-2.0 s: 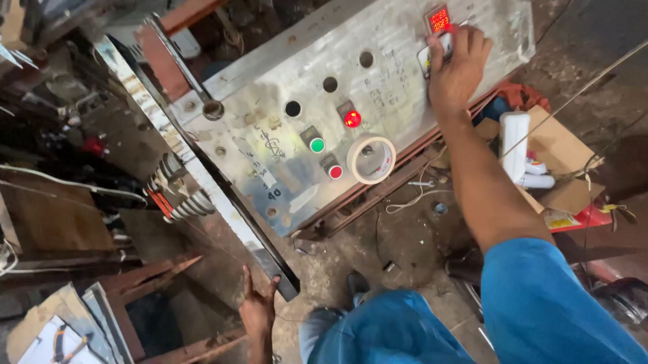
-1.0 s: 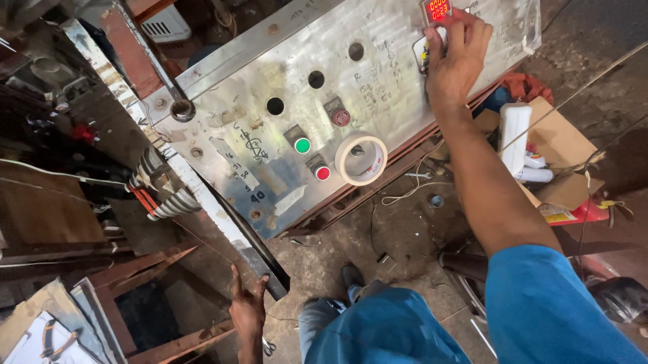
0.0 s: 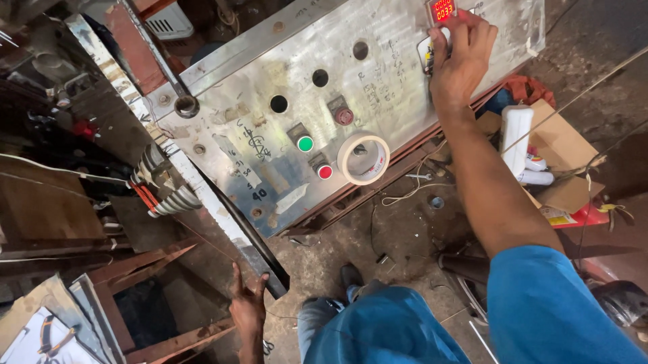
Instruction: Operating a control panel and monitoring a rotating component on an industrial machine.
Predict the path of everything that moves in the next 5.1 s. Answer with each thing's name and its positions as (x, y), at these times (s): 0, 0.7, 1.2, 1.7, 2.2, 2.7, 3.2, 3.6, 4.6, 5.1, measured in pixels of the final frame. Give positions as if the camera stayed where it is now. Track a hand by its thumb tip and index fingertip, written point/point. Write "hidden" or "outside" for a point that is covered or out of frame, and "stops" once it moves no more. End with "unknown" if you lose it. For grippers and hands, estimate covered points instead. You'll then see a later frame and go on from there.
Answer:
thin copper wire: (202, 239) (203, 237) (205, 236) (206, 236) (205, 235) (207, 237) (209, 238) (224, 261) (263, 325) (262, 336)
left hand: (265, 276)/(233, 264) (266, 274)/(233, 263) (268, 273)/(236, 261) (268, 274)/(237, 261) (267, 273)/(235, 261) (267, 273)/(235, 262) (271, 272)/(240, 262) (289, 253)/(298, 246) (248, 288)/(229, 267) (238, 297)/(221, 278)
right hand: (436, 29)/(443, 24) (439, 33)/(449, 19) (437, 33)/(461, 10) (437, 33)/(449, 25) (437, 33)/(449, 18) (436, 33)/(447, 21) (436, 30)/(460, 14) (595, 91)/(565, 81) unknown

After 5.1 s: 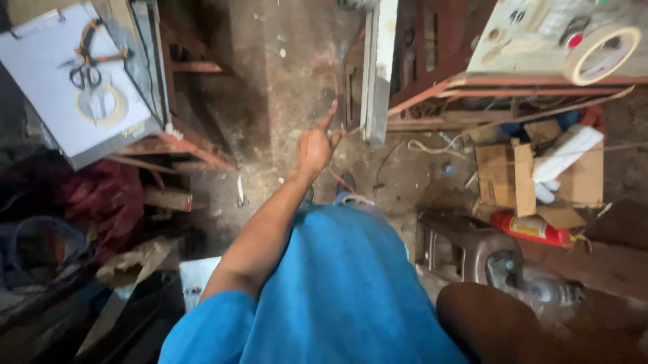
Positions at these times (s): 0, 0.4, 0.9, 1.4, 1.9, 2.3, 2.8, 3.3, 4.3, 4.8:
thin copper wire: (340, 180) (330, 170) (335, 164) (340, 157) (348, 147) (350, 146) (349, 146) (351, 137) (349, 147) (350, 152)
left hand: (340, 134)/(337, 105) (331, 126)/(337, 101) (335, 128)/(343, 100) (335, 120)/(340, 86) (343, 105)/(346, 69) (343, 104)/(347, 67) (340, 110)/(344, 68) (341, 108)/(344, 65) (341, 109)/(343, 71) (344, 113)/(344, 77)

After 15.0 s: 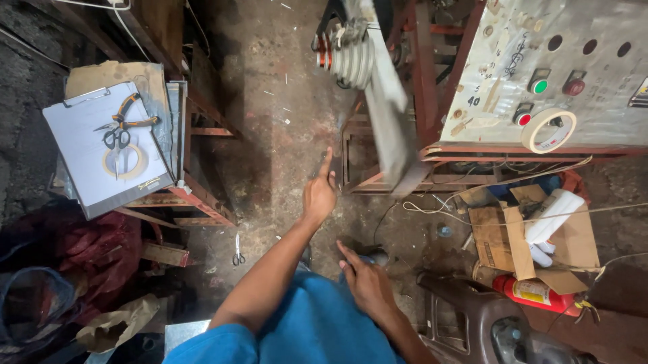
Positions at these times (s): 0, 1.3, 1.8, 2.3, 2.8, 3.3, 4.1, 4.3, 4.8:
left hand: (331, 174)/(328, 148) (327, 176)/(326, 148) (324, 169)/(326, 140) (318, 174)/(323, 144) (322, 170)/(323, 142) (319, 175)/(323, 143) (318, 178)/(322, 145) (316, 180)/(322, 146) (320, 174)/(323, 143)
right hand: (342, 263)/(338, 241) (341, 266)/(343, 258) (342, 268)/(345, 259) (341, 268)/(334, 250) stops

